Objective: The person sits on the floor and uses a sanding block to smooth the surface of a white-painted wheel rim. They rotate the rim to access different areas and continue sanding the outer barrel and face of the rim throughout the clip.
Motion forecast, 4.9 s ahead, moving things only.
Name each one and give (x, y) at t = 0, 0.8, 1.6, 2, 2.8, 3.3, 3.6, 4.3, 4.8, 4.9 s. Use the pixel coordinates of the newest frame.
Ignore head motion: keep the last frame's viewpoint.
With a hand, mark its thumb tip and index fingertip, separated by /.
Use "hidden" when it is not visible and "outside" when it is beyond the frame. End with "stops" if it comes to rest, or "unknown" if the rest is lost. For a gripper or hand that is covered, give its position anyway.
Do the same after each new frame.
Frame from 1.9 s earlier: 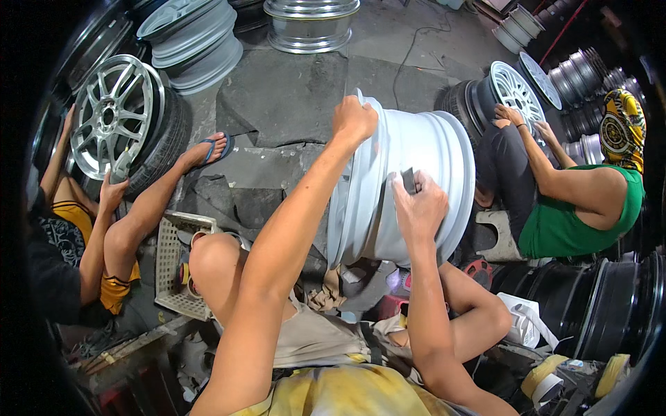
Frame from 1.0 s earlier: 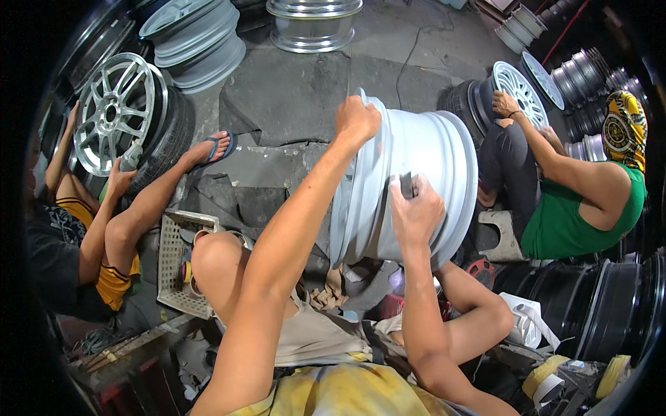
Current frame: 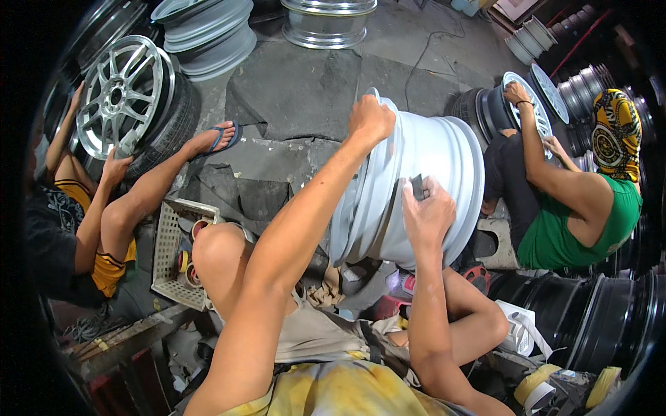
grey and yellow sandpaper piece: (418, 187) (420, 187) (416, 208) (416, 198) (417, 205) (383, 279) (346, 276) hidden hidden hidden
left hand: (386, 107)/(377, 110) (389, 108)/(376, 109) (383, 107)/(373, 110) (384, 110)/(373, 112) (383, 109)/(368, 106) (385, 103)/(374, 109) (395, 96)/(379, 88) (388, 399)/(391, 396) (372, 396)/(370, 394) (383, 398)/(384, 396)
right hand: (408, 186)/(420, 202) (409, 188)/(421, 203) (409, 195)/(421, 213) (406, 193)/(416, 207) (408, 197)/(420, 211) (375, 275)/(387, 284) (342, 291)/(348, 286) (374, 276)/(375, 273) (368, 262)/(369, 257) (365, 264)/(365, 259)

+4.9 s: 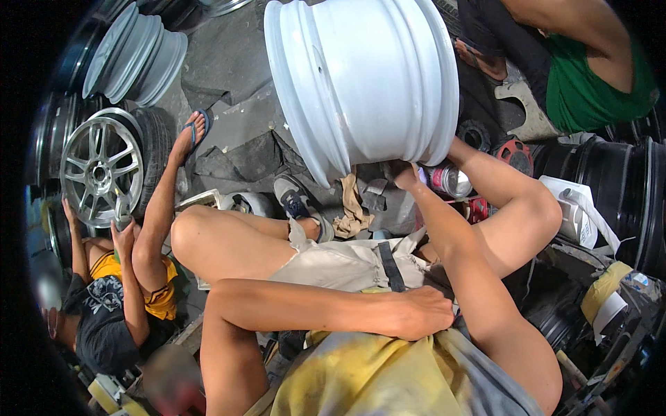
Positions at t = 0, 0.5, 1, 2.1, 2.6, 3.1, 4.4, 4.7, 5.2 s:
white-painted wheel rim: (363, 81) (363, 81) (375, 71) (377, 67) (371, 69) (360, 68) (361, 72) (364, 71) (370, 74)
grey and yellow sandpaper piece: hidden (362, 193) (375, 107) (322, 29) (315, 77) (331, 110) (315, 74) (325, 105) (366, 108)
left hand: (424, 328)/(425, 325) (409, 332)/(415, 326) (272, 6)/(275, 7) (284, 4)/(281, 15) (278, 7)/(278, 18) (274, 7)/(282, 21) (273, 13)/(277, 28) (277, 8)/(282, 22) (279, 11)/(281, 24)
right hand: (390, 172)/(389, 167) (367, 190)/(366, 194) (391, 132)/(365, 110) (330, 51)/(322, 29) (320, 98)/(316, 71) (345, 141)/(335, 111) (321, 105)/(319, 81) (337, 131)/(331, 108) (362, 105)/(364, 90)

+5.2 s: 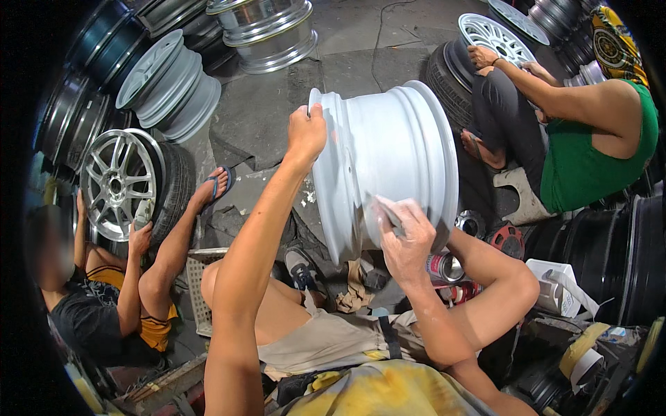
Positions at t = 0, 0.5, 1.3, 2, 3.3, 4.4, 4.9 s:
grey and yellow sandpaper piece: (383, 213) (364, 198) (368, 161) (398, 130) hidden (365, 276) (394, 199)
left hand: (318, 103)/(316, 113) (315, 107)/(316, 120) (320, 106)/(319, 116) (320, 103)/(316, 113) (321, 103)/(321, 118) (329, 185)/(313, 193) (364, 197)/(364, 187)
right hand: (380, 210)/(383, 197) (361, 188)/(366, 197) (362, 160)/(364, 152) (407, 150)/(407, 131) (404, 266)/(407, 265) (361, 281)/(364, 272) (394, 195)/(386, 195)

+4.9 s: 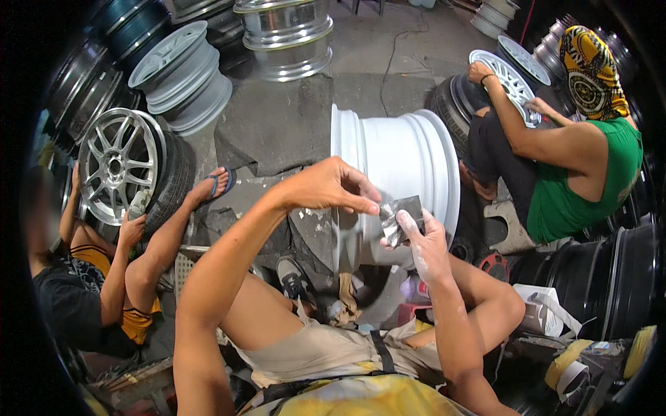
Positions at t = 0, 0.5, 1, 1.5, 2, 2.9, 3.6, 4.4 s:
white-painted wheel rim: (394, 187) (394, 187) (392, 191) (389, 193) (391, 194) (390, 196) (388, 195) (402, 200)
grey and yellow sandpaper piece: (402, 217) (403, 218) (432, 184) (426, 167) (425, 186) (427, 197) (423, 173) (452, 154)
left hand: (378, 212)/(375, 204) (368, 185)/(368, 187) (342, 116)/(335, 121) (340, 118)/(335, 123) (342, 124)/(337, 126) (341, 122)/(333, 125) (339, 120)/(331, 125) (377, 142)/(372, 131)
right hand: (401, 213)/(393, 213) (398, 224)/(393, 219) (436, 197)/(440, 174) (440, 184)/(439, 162) (441, 198)/(439, 174) (439, 200)/(439, 179) (441, 190)/(439, 169) (452, 158)/(451, 154)

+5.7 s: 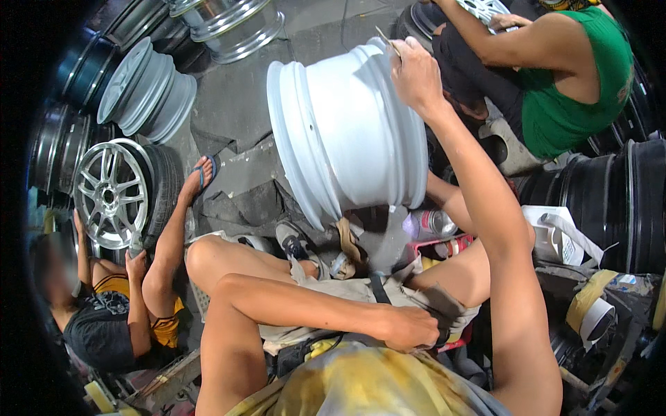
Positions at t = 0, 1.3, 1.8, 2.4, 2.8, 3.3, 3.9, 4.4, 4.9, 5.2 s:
grey and yellow sandpaper piece: (387, 43) (389, 46) (392, 45) (414, 45) (416, 70) (412, 65) (418, 69) (414, 73) (413, 79) (419, 72)
left hand: (407, 350)/(415, 341) (356, 229)/(365, 219) (391, 236)/(394, 230) (375, 108)/(380, 90) (378, 79)/(377, 66) (368, 62)/(362, 63) (396, 112)/(397, 96) (383, 83)/(379, 67) (372, 55)/(367, 58) (386, 113)/(388, 107)
right hand: (393, 54)/(394, 48) (392, 48)/(389, 41) (391, 42)/(394, 40) (413, 49)/(413, 54) (415, 74)/(413, 79) (412, 69)/(411, 78) (417, 74)/(416, 81) (415, 83)/(414, 85) (415, 85)/(414, 91) (420, 79)/(419, 85)

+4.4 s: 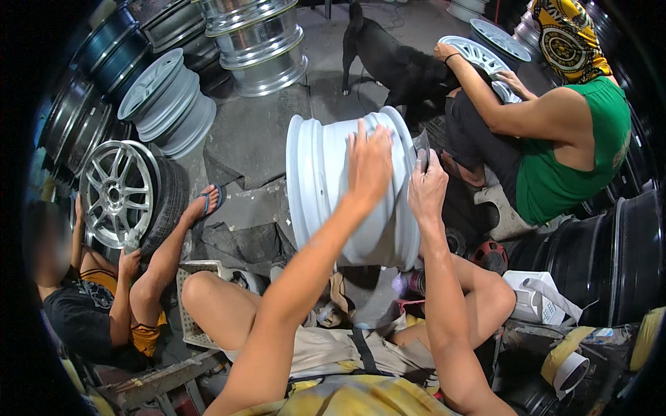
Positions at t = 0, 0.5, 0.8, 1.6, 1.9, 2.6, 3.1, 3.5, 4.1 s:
white-painted wheel rim: (353, 190) (351, 191) (358, 187) (362, 189) (360, 191) (372, 200) stops
grey and yellow sandpaper piece: (421, 147) (420, 153) (426, 147) (371, 176) (372, 180) (343, 204) (337, 189) (338, 205) (336, 211)
left hand: (393, 153)/(391, 137) (387, 125)/(382, 126) (392, 183)/(394, 177) (303, 132)/(298, 150) (308, 143)/(306, 161) (312, 129)/(306, 138) (308, 134)/(303, 137) stops
right hand: (422, 156)/(420, 158) (421, 160)/(419, 164) (426, 153)/(424, 158) (370, 179)/(362, 180) (363, 185)/(361, 178) (331, 201)/(340, 202) (322, 192)/(334, 202) (320, 197)/(336, 209) (320, 201)/(339, 209)

